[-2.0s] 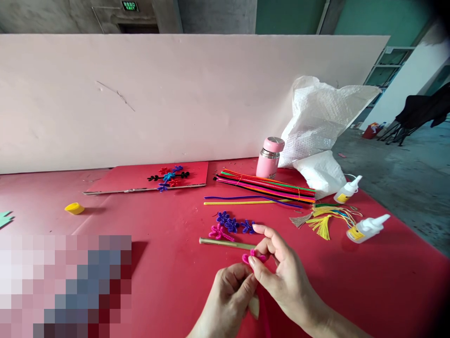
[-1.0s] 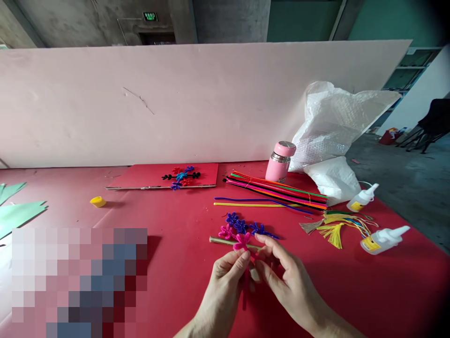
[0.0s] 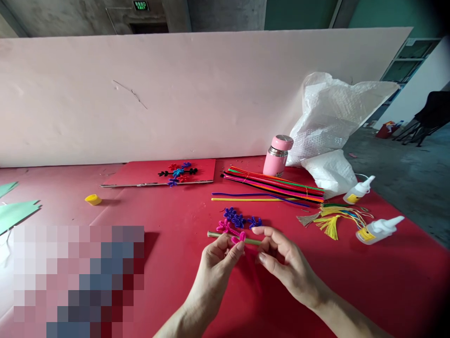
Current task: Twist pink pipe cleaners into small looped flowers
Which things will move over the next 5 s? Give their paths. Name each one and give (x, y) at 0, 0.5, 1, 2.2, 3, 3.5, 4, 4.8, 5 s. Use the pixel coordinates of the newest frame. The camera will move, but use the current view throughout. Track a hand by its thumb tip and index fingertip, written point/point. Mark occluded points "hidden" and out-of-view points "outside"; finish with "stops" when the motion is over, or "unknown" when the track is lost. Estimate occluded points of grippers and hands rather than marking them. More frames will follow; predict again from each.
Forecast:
pink pipe cleaner flower with long stem: (242, 241) (250, 252) (253, 257) (270, 227) (249, 264) (248, 262) (245, 252) (246, 251) (242, 246)
left hand: (244, 244)/(246, 250) (252, 252)/(252, 266) (247, 246)/(252, 267) (236, 235)/(246, 235) (251, 251)/(246, 275) (249, 245)/(247, 269) (249, 251)/(247, 270) (249, 250)/(244, 273) (245, 247)/(236, 271)
right hand: (260, 252)/(254, 233) (253, 272)/(258, 290) (258, 267)/(257, 296) (270, 233)/(268, 246) (251, 271)/(250, 301) (249, 269)/(249, 295) (247, 267)/(246, 295) (248, 266)/(247, 290) (246, 272)/(246, 301)

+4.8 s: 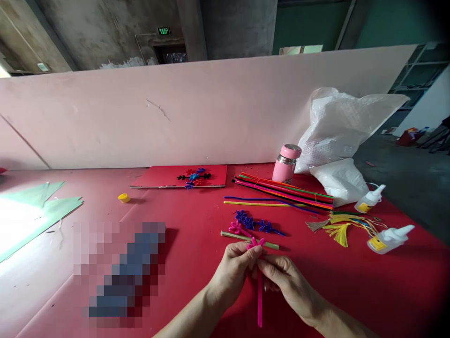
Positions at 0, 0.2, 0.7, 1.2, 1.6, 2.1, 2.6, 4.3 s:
pink pipe cleaner flower with long stem: (257, 247) (254, 243) (251, 249) (251, 245) (249, 243) (255, 246) (257, 247) (250, 229)
left hand: (260, 247)/(255, 266) (256, 243)/(249, 264) (253, 240)/(250, 253) (252, 240)/(247, 248) (252, 241)/(249, 250) (263, 247)/(261, 259) (263, 249)/(260, 264) (257, 229)/(259, 230)
right hand: (259, 259)/(259, 282) (258, 265)/(258, 290) (259, 262)/(258, 284) (266, 256)/(262, 268) (270, 255)/(262, 249) (265, 259)/(259, 258) (266, 257)/(258, 240) (259, 222)/(262, 217)

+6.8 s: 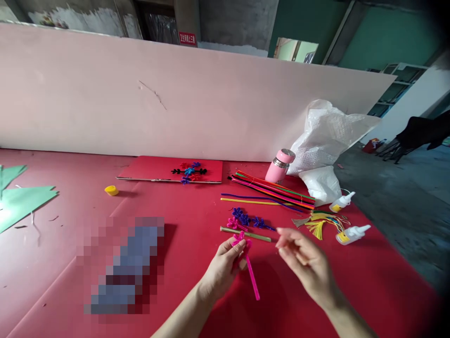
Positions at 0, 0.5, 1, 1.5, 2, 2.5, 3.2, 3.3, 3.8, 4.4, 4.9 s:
pink pipe cleaner flower with long stem: (243, 243) (251, 236) (249, 237) (251, 239) (250, 239) (250, 243) (260, 261) (261, 264) (256, 251) (259, 258) (250, 240)
left hand: (245, 242)/(244, 248) (254, 238)/(253, 240) (252, 239)/(253, 246) (253, 241)/(254, 250) (255, 241)/(250, 255) (256, 245)/(251, 256) (270, 263)/(266, 281) (272, 264)/(275, 286) (260, 250)/(254, 266) (267, 259)/(270, 279) (256, 244)/(256, 257)
right hand: (278, 250)/(275, 236) (259, 246)/(254, 240) (257, 244)/(253, 240) (259, 243)/(255, 234) (261, 240)/(258, 234) (259, 250)/(254, 246) (269, 272)/(272, 278) (270, 274)/(268, 277) (264, 261)/(265, 264) (268, 264)/(267, 272) (260, 241)/(261, 253)

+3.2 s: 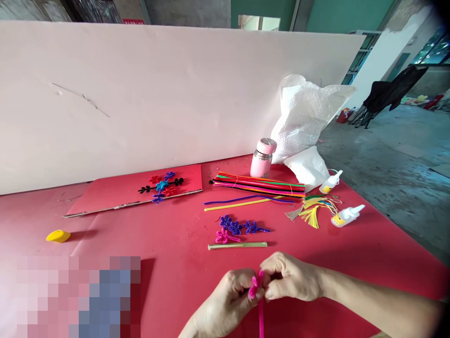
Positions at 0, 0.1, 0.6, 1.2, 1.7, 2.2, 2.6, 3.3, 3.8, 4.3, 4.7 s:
pink pipe cleaner flower with long stem: (257, 285) (260, 290) (251, 273) (255, 282) (242, 260) (239, 255) (242, 252) (247, 247) (249, 248) (256, 249) (257, 255)
left hand: (268, 290)/(267, 314) (271, 292)/(279, 320) (255, 271)/(251, 294) (264, 286)/(272, 308) (249, 264)/(252, 279) (245, 261)/(245, 272) (245, 260)/(246, 270) (242, 268)/(249, 269) (242, 270)/(249, 278) (242, 265)/(248, 269) (243, 264)/(248, 272)
right hand: (270, 295)/(274, 303) (272, 295)/(270, 302) (262, 284)/(264, 286) (267, 284)/(267, 297) (253, 258)/(258, 272) (247, 254)/(251, 264) (249, 248)/(245, 256) (249, 248)/(243, 251) (245, 253)/(243, 254) (254, 252)/(255, 258) (257, 257)/(258, 261)

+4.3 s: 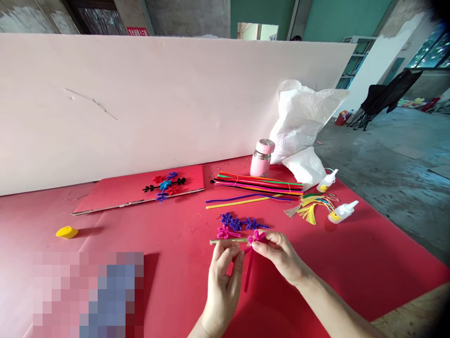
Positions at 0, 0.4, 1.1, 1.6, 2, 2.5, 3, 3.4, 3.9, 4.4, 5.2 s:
pink pipe cleaner flower with long stem: (255, 240) (256, 246) (251, 242) (243, 244) (239, 245) (231, 244) (232, 246) (230, 246) (235, 247) stops
left hand: (243, 256)/(248, 259) (243, 254)/(247, 261) (251, 258)/(251, 268) (244, 254)/(246, 264) (240, 251)/(243, 261) (234, 247)/(237, 253) (237, 247)/(238, 260) (238, 248)/(239, 257) (240, 249)/(240, 261) (243, 252)/(242, 266) (244, 250)/(247, 254)
right hand: (253, 243)/(254, 249) (256, 247)/(257, 252) (252, 241)/(248, 240) (248, 243)/(247, 250) (246, 250)/(252, 259) (249, 253)/(250, 260) (250, 255)/(246, 254) (243, 267)/(249, 278) (251, 250)/(252, 259) (248, 262)/(254, 269) (245, 242)/(246, 239)

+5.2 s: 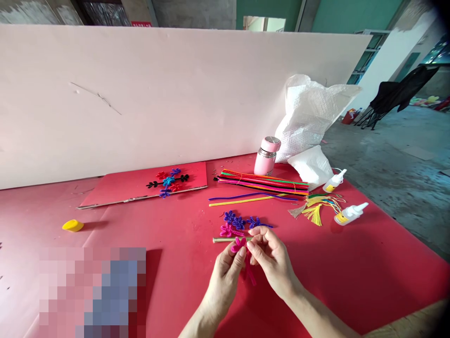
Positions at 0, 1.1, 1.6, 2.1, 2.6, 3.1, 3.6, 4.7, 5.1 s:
pink pipe cleaner flower with long stem: (240, 247) (243, 253) (244, 247) (249, 246) (250, 244) (250, 246) (244, 247) stops
left hand: (248, 250)/(251, 253) (238, 244)/(253, 259) (251, 255)/(255, 259) (251, 256)/(249, 271) (246, 248)/(242, 266) (243, 247)/(239, 263) (248, 253)/(250, 265) (245, 251)/(247, 264) (246, 250)/(249, 265)
right hand: (249, 241)/(251, 238) (254, 258)/(249, 251) (256, 254)/(249, 242) (257, 249)/(251, 234) (258, 248)/(255, 232) (258, 249)/(257, 239) (253, 253)/(248, 241) (256, 254)/(251, 234) (256, 255)/(247, 237)

